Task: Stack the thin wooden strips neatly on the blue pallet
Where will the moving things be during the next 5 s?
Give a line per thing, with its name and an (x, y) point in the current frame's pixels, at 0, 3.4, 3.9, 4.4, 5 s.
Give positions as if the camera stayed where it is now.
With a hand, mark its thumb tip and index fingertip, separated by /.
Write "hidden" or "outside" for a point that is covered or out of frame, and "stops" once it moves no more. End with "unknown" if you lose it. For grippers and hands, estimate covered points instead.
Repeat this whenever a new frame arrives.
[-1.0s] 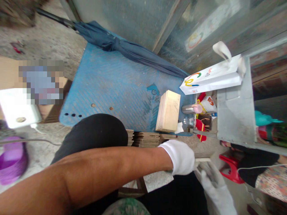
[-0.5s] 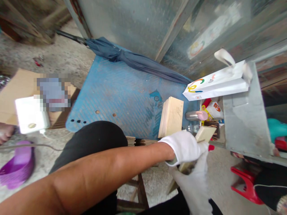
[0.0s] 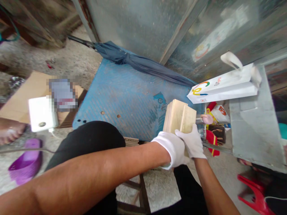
thin pale wooden board: (187, 125) (182, 119) (182, 119) (182, 119) hidden
thin pale wooden board: hidden (216, 204) (208, 167) (202, 138) (184, 120)
left hand: (190, 161)/(177, 150) (196, 187)/(198, 176) unknown

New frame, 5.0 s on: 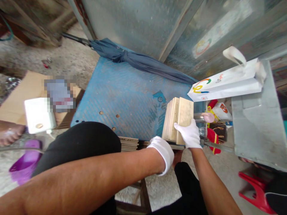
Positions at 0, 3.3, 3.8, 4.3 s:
thin pale wooden board: hidden (217, 208) (205, 163) (194, 128)
left hand: (162, 174)/(166, 163) (204, 201)/(205, 187) (210, 172)/(206, 167) (205, 153)/(184, 140)

